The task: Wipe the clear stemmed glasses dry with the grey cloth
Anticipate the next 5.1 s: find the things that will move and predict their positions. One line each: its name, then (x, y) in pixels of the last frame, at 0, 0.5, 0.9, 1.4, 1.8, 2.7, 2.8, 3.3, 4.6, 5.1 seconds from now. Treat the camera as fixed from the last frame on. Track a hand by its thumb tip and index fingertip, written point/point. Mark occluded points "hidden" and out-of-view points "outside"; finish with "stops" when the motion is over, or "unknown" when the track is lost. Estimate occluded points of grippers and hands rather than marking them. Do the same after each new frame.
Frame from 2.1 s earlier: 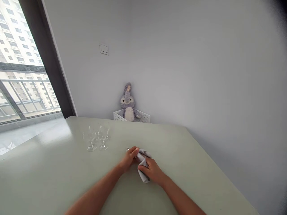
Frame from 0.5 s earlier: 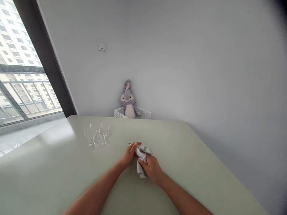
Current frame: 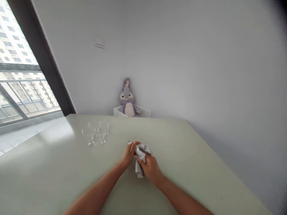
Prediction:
grey cloth: (141, 158) (142, 157) (146, 156) (152, 137) (147, 148) (142, 155) (144, 152) (144, 151) (134, 168) (134, 168)
clear stemmed glass: (137, 148) (138, 146) (141, 146) (137, 138) (144, 148) (148, 144) (149, 143) (137, 145) (150, 147) (175, 132)
left hand: (137, 143)/(142, 142) (137, 142)/(141, 142) (136, 146)/(141, 142) (133, 145)/(132, 149) (142, 154)/(143, 156) (145, 156)/(143, 142) (144, 155)/(145, 143) (144, 151)/(137, 139) (149, 159)/(142, 140) (103, 140)/(103, 138)
right hand: (141, 156)/(140, 157) (141, 156)/(140, 157) (146, 150)/(145, 151) (149, 149)/(148, 138) (147, 150)/(146, 144) (145, 149)/(142, 147) (146, 148)/(144, 146) (145, 152)/(145, 149) (150, 147)/(149, 145) (172, 135)/(173, 137)

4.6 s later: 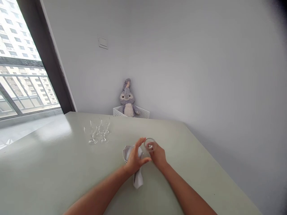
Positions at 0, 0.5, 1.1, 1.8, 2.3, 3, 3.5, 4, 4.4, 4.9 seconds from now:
grey cloth: (135, 166) (135, 166) (133, 161) (150, 142) (143, 150) (140, 158) (140, 157) (144, 152) stops
clear stemmed glass: (150, 145) (173, 133) stops
clear stemmed glass: (103, 133) (103, 133) (104, 132) (135, 141) (135, 141) (136, 143) stops
left hand: (149, 157)/(142, 139) (104, 137)/(104, 136) (97, 136)/(103, 133) (134, 139)/(134, 137) (137, 141)/(136, 138) (137, 142)/(138, 140) (138, 142)/(139, 140) (139, 144)/(141, 139) stops
right hand: (149, 146)/(148, 145) (170, 136)/(170, 138) (144, 149)/(146, 157) (150, 145)/(150, 142) (146, 151)/(142, 141) (144, 154)/(140, 146) (145, 156)/(140, 147) (145, 150)/(144, 143) (142, 152)/(141, 150) (145, 147)/(143, 147)

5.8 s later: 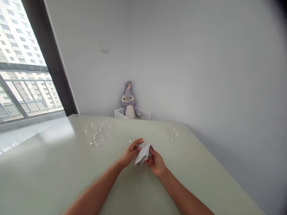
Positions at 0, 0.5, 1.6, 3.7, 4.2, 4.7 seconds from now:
grey cloth: (143, 154) (144, 152) (147, 149) (142, 152) (136, 170) (136, 170)
clear stemmed glass: (139, 146) (141, 145) (142, 145) (135, 142) (129, 137) (158, 138)
left hand: (140, 147)/(142, 140) (140, 146)/(142, 140) (138, 147)/(139, 143) (136, 141)/(131, 135) (134, 141)/(127, 133) (142, 150)/(137, 136)
right hand: (148, 147)/(145, 149) (147, 148)/(145, 149) (153, 146)/(149, 145) (143, 147)/(140, 146) (137, 159)/(137, 151) (156, 142)/(155, 141)

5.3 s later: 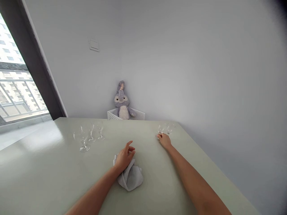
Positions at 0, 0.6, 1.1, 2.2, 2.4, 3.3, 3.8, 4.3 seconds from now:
grey cloth: (131, 177) (131, 177) (131, 177) (142, 156) (138, 152) (133, 157) (134, 155) (131, 158)
clear stemmed glass: (100, 132) (100, 132) (100, 132) (122, 137) (126, 142) (129, 149) (129, 147) (128, 150)
left hand: (133, 151)/(133, 142) (122, 143)/(120, 140) unknown
right hand: (158, 135)/(159, 139) (161, 136)/(161, 136) (155, 147)/(153, 148) (146, 145)/(147, 142) (140, 147)/(140, 141) (141, 147)/(133, 150) (140, 147)/(133, 150) (132, 157)/(132, 157)

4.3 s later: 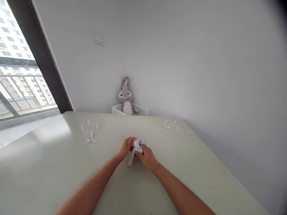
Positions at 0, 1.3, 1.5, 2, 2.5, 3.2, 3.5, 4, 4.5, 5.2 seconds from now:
grey cloth: (136, 150) (145, 141) (145, 144) (147, 146) (139, 138) (152, 138) (144, 142) (137, 157) stops
clear stemmed glass: (134, 142) (140, 139) (142, 139) (139, 143) (137, 141) (148, 138) (144, 133) (123, 122) (150, 128) (160, 124)
left hand: (134, 137)/(138, 139) (135, 142)/(138, 136) (134, 143)/(137, 136) (134, 145)/(132, 148) (135, 146)/(134, 148) (140, 146)/(139, 142) (141, 144)/(140, 138) (122, 132)/(122, 129) (135, 140)/(133, 134) (134, 142)/(133, 135)
right hand: (137, 149)/(136, 150) (149, 136)/(146, 139) (149, 136)/(146, 140) (152, 138)/(149, 140) (140, 149)/(138, 140) (157, 136)/(156, 136) (143, 143)/(140, 143) (137, 149)/(137, 149) (144, 135)/(144, 139) (157, 129)/(157, 131)

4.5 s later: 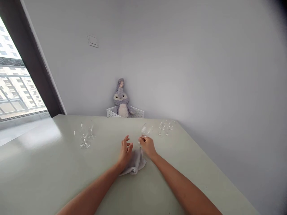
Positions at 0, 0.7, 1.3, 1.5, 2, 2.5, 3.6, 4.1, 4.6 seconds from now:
grey cloth: (136, 164) (136, 164) (124, 167) (126, 163) (141, 153) (149, 148) (140, 148) (141, 148) (143, 147)
clear stemmed glass: (146, 131) (155, 126) stops
clear stemmed glass: (82, 138) (82, 138) (82, 138) (82, 138) (84, 135) (131, 140) (133, 146) (133, 147) (135, 147)
left hand: (131, 143)/(129, 137) (130, 145)/(129, 138) (89, 139)/(87, 139) (79, 144)/(80, 144) (73, 138)/(83, 135) (128, 137)/(128, 136) (131, 142)/(137, 141) (132, 142)/(137, 142) (135, 146)/(137, 142)
right hand: (140, 138)/(140, 142) (153, 131)/(152, 133) (131, 161)/(129, 156) (125, 177)/(125, 163) (142, 146)/(142, 153) (153, 140)/(148, 139) (138, 153)/(136, 155) (137, 155)/(137, 158) (138, 154)/(139, 159)

